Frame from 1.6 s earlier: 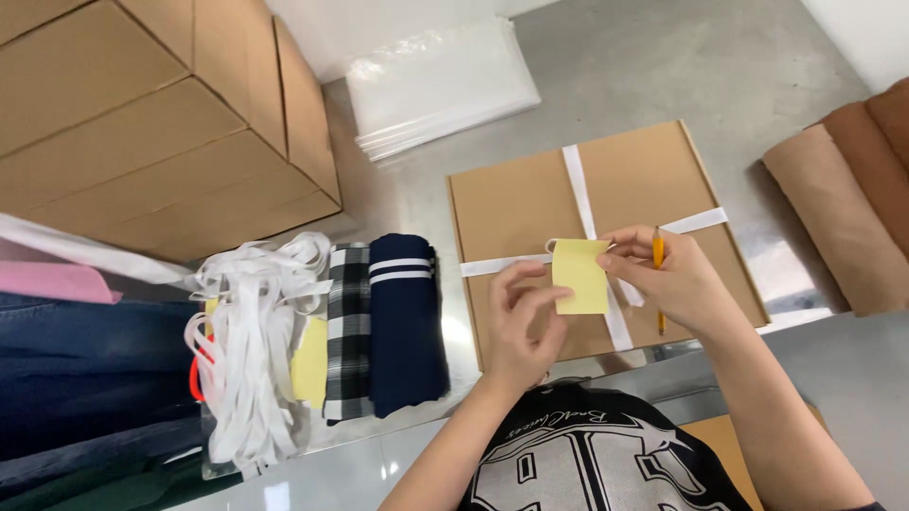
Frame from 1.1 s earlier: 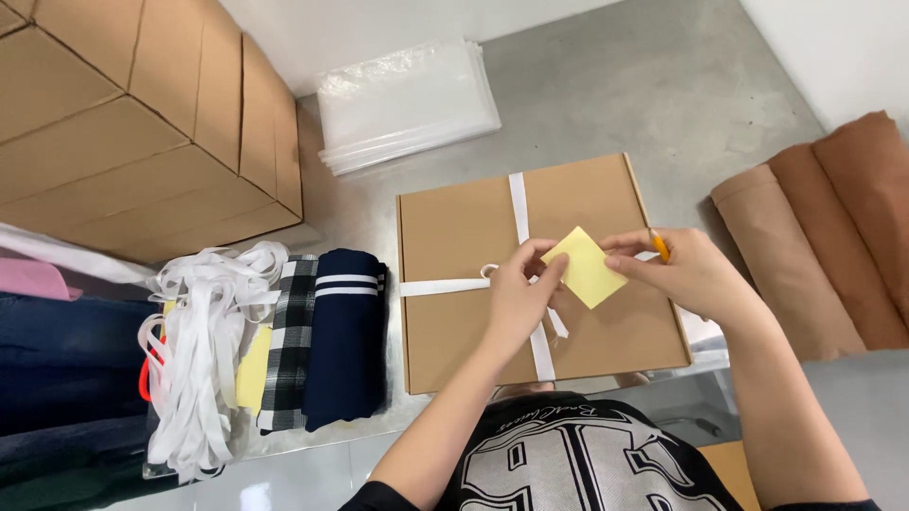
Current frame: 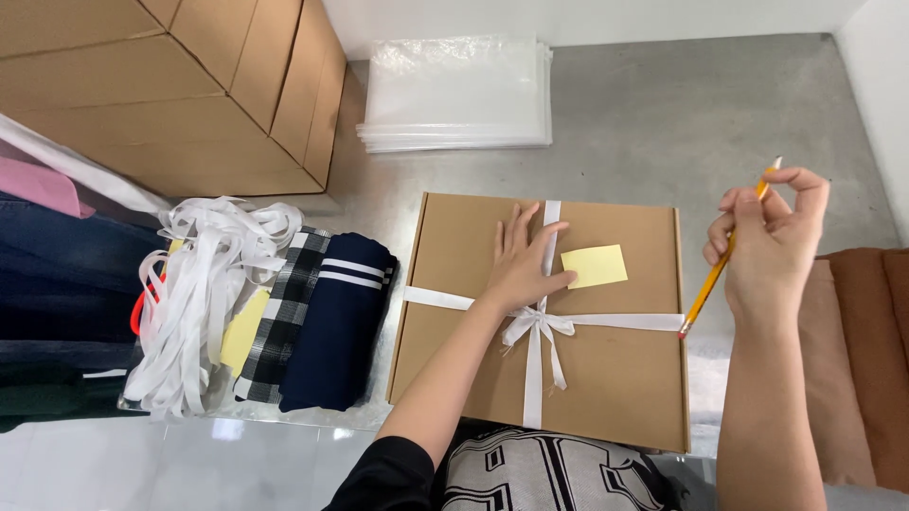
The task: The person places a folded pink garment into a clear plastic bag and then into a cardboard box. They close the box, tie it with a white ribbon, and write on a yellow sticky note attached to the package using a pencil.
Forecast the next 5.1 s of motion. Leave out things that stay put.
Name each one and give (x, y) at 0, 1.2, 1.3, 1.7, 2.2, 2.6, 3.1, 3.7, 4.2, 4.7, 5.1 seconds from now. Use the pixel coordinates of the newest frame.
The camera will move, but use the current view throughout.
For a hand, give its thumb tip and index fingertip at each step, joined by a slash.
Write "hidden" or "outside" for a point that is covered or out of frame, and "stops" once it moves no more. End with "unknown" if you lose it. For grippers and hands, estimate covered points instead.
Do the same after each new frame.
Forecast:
yellow pencil: (729, 248) (658, 244) (658, 242) (661, 247) (667, 247) (668, 244) (671, 247) (686, 246) (682, 249) (684, 249) (689, 249)
right hand: (749, 196)/(761, 181) (587, 253)/(586, 247) (588, 255)/(587, 250) (587, 253)/(584, 248) (594, 254)/(591, 247) (598, 252)/(597, 246) (601, 250)/(601, 245) (609, 248)/(610, 243) (609, 249)/(608, 245) (613, 249)/(612, 244) (617, 248)/(616, 244)

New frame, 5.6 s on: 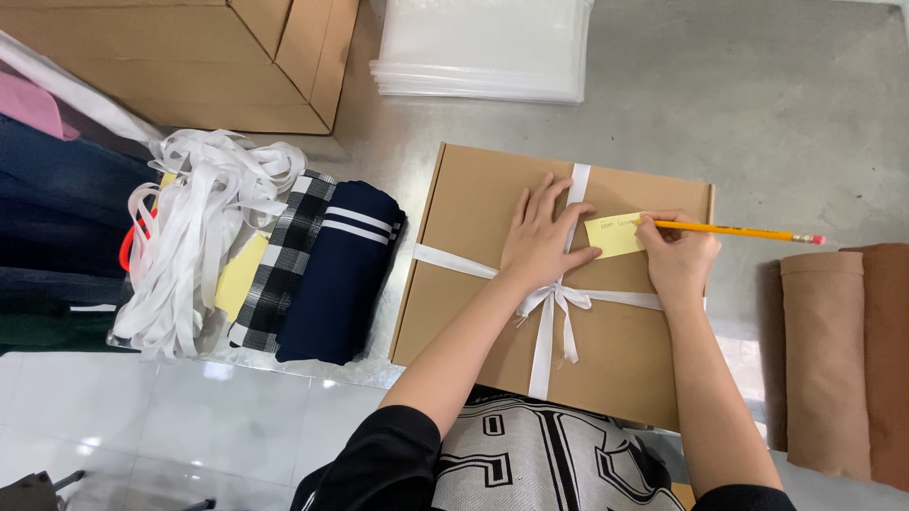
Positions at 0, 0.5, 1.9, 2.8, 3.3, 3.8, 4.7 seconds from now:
yellow pencil: (727, 230) (734, 228) (694, 239) (709, 234) (789, 239) (718, 226) (778, 229)
right hand: (647, 223)/(646, 218) (652, 223)/(651, 219) (615, 231)/(613, 224) (625, 229)/(621, 224) (697, 207)/(691, 204) (638, 221)/(640, 210) (691, 206)/(691, 204)

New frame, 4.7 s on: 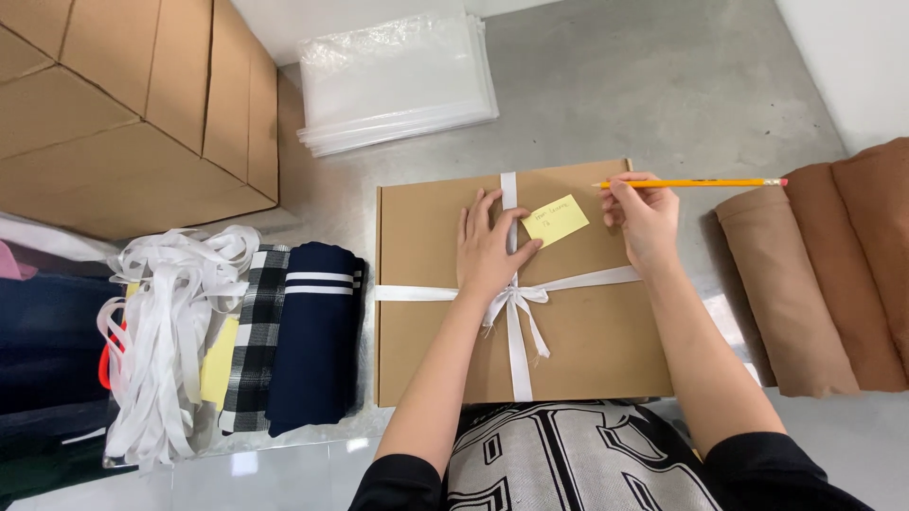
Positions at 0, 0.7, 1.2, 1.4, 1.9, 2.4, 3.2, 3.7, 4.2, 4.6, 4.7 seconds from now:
yellow pencil: (690, 183) (680, 195) (629, 190) (624, 194) (628, 188) (638, 192) (643, 186) (667, 194) (591, 261) (573, 260) (567, 259)
left hand: (541, 244)/(526, 216) (540, 244)/(523, 210) (537, 239)/(524, 218) (537, 240)/(523, 218) (538, 239)/(523, 218) (539, 242)/(525, 221) (539, 241)/(525, 220) (539, 241)/(524, 220) (531, 238)/(521, 211) (526, 228)/(510, 206) (512, 225)/(505, 204)
right hand: (611, 183)/(611, 182) (600, 190)/(599, 184) (562, 214)/(562, 207) (562, 215)/(559, 211) (566, 217)/(563, 212) (573, 214)/(567, 211) (580, 211)/(575, 208) (592, 197)/(584, 192) (550, 223)/(536, 218) (548, 224)/(541, 213) (548, 224)/(544, 210)

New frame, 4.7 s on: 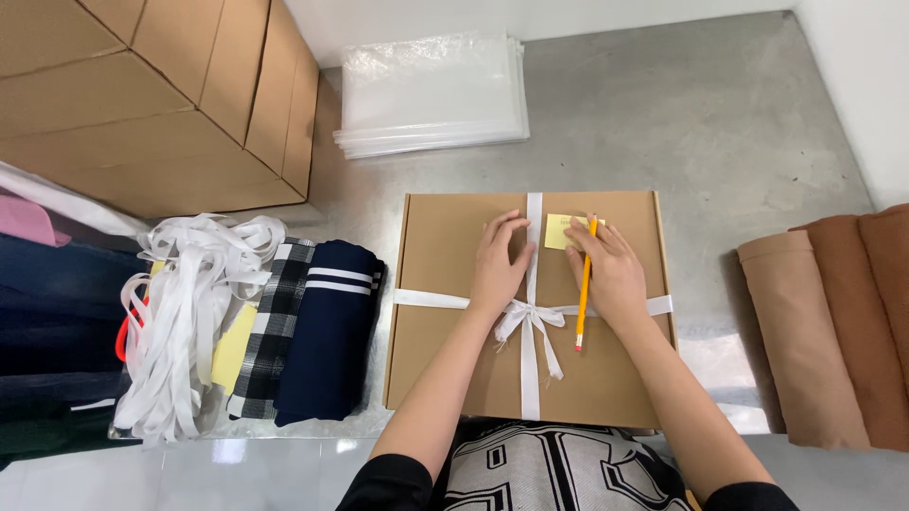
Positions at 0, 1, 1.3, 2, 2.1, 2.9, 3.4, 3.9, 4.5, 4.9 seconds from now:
yellow pencil: (585, 284) (564, 287) (563, 291) (587, 287) (588, 288) (592, 284) (578, 274) (415, 285) (177, 331) (220, 341)
left hand: (533, 245)/(529, 223) (531, 248)/(521, 251) (527, 244)/(519, 237) (545, 258)/(538, 221) (551, 260)/(540, 222) (550, 263)/(542, 229) (503, 258)/(514, 244) (417, 332)/(414, 322) (188, 349)/(189, 342) (223, 356)/(226, 349)
right hand: (570, 248)/(567, 233) (555, 254)/(551, 238) (551, 257)/(547, 242) (572, 244)/(562, 233) (574, 243)/(563, 231) (577, 242)/(570, 231) (570, 252)/(570, 219) (416, 297)/(407, 222) (315, 338)/(322, 279) (323, 337)/(333, 299)

